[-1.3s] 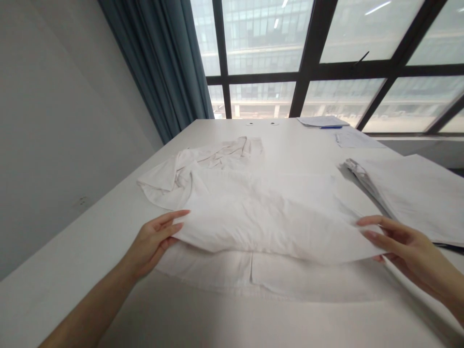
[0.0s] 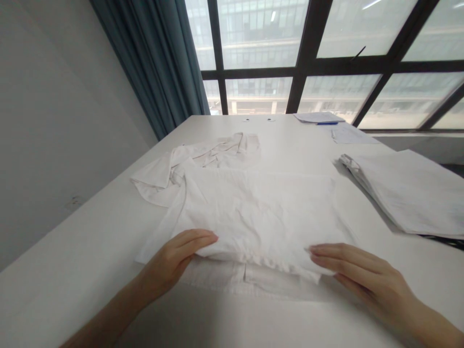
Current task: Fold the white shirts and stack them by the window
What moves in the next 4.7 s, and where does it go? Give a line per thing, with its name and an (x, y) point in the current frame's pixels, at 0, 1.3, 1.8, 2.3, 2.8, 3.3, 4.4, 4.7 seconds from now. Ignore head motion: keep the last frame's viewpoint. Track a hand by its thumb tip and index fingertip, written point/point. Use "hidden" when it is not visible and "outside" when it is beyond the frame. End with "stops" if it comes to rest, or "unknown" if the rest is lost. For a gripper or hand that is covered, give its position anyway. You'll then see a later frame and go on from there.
left hand: (195, 247)/(216, 242) (208, 255)/(225, 249) (178, 221)/(181, 217) (182, 225)/(184, 214) (178, 226)/(181, 216) (188, 271)/(222, 257) (202, 273)/(224, 263) (214, 276)/(224, 275)
right hand: (332, 273)/(311, 263) (316, 279)/(293, 269) (346, 227)/(340, 218) (346, 238)/(341, 212) (351, 248)/(338, 218) (333, 290)/(302, 271) (318, 291)/(296, 291) (312, 266)/(296, 263)

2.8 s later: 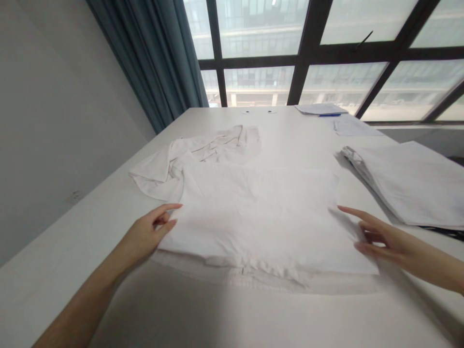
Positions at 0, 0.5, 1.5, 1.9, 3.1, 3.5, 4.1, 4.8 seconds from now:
white shirt: (257, 224) (256, 226) (258, 226) (258, 227) (266, 225) stops
left hand: (178, 219)/(181, 209) (188, 263)/(222, 250) (203, 265)/(224, 255) (214, 268)/(224, 267) (261, 204)/(261, 184) (243, 193)/(243, 176) (209, 176)/(208, 166) (190, 167)/(189, 164)
right hand: (352, 240)/(339, 210) (333, 280)/(302, 263) (318, 282)/(296, 281) (312, 257)/(296, 255) (276, 187)/(270, 177) (277, 188)/(273, 175) (313, 173)/(313, 166) (331, 170)/(331, 161)

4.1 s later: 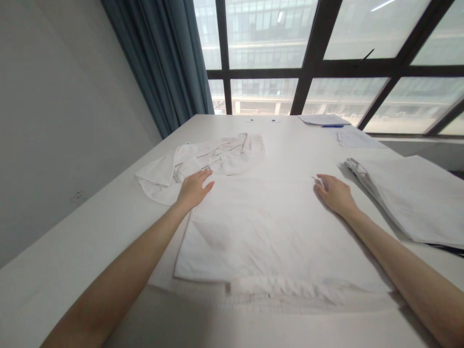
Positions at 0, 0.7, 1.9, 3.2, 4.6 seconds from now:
left hand: (213, 182)/(213, 172) (195, 173)/(194, 169) (197, 175)/(201, 172) (198, 178)/(200, 169) (193, 183)/(197, 164)
right hand: (317, 183)/(317, 176) (335, 181)/(335, 172) unknown

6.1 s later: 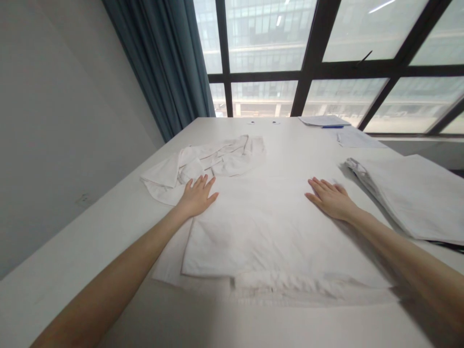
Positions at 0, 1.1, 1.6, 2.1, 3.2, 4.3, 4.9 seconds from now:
white shirt: (270, 234) (274, 232) (274, 234) (282, 228) stops
left hand: (215, 192)/(213, 179) (228, 195)/(230, 184) (211, 184)/(214, 176) (210, 184)/(215, 177) (250, 267)/(268, 246) (247, 278)/(272, 280) (250, 285)/(274, 277)
right hand: (308, 193)/(308, 182) (336, 194)/(348, 181) unknown

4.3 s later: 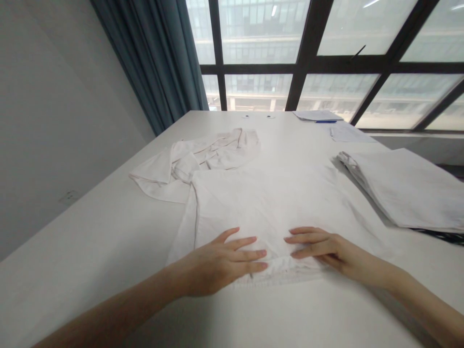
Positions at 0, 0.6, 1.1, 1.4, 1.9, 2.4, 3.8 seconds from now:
left hand: (241, 269)/(265, 271) (244, 276)/(268, 267) (243, 273)/(266, 270) (244, 264)/(261, 262) (262, 241)/(266, 217) (237, 242)/(244, 215) (201, 206)/(205, 199)
right hand: (310, 255)/(291, 259) (307, 252)/(288, 241) (319, 234)/(305, 213) (333, 215)/(326, 198) (288, 226)/(270, 214) (321, 208)/(317, 192) (357, 198)/(355, 200)

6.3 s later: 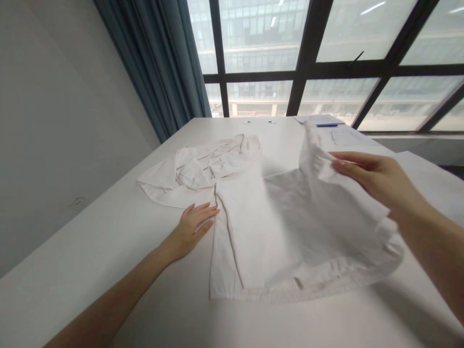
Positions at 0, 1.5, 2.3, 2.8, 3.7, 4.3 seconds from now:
white shirt: (297, 220) (277, 227) (273, 207) (279, 208) (280, 198) (280, 201)
left hand: (212, 220)/(220, 213) (236, 187)/(224, 195) (228, 192)/(217, 200) (228, 200)/(219, 208) (241, 214)/(237, 210) (233, 208)/(233, 212)
right hand: (331, 164)/(328, 159) (306, 253)/(295, 253) (318, 250)/(301, 240) (330, 244)/(312, 241) (325, 239)/(312, 235) (323, 243)/(311, 246)

